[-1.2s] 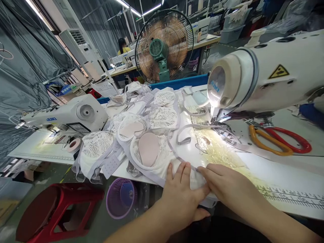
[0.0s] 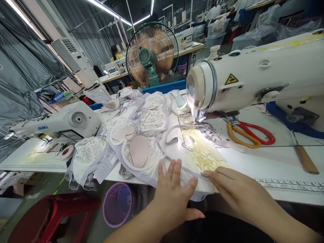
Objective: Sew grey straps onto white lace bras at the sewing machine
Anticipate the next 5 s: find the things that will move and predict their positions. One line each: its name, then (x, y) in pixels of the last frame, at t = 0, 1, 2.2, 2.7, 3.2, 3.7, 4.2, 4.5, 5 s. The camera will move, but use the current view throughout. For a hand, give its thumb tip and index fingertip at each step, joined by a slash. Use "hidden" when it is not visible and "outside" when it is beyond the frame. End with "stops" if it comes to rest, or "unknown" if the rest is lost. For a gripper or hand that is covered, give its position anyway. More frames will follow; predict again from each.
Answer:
white lace bra with pink pads: (146, 157) (146, 156) (146, 156) (146, 157) (145, 158) (146, 158) (146, 159) (155, 161) (154, 159)
grey strap: (158, 143) (160, 143) (160, 142) (160, 142) (158, 142) (157, 145) (158, 147) (168, 146) (166, 147)
left hand: (207, 222)/(198, 178) (215, 223)/(208, 181) (214, 220)/(209, 181) (212, 221)/(208, 182) (206, 218)/(206, 187) (204, 218)/(202, 190) (205, 220)/(203, 190) (207, 236)/(202, 194) (175, 176)/(176, 169)
right hand: (214, 179)/(205, 176) (222, 179)/(211, 183) (220, 179)/(209, 180) (233, 184)/(217, 174) (211, 179)/(206, 185) (206, 172)/(210, 180) (205, 160)/(206, 165) (224, 145)/(229, 156) (189, 168)/(187, 173)

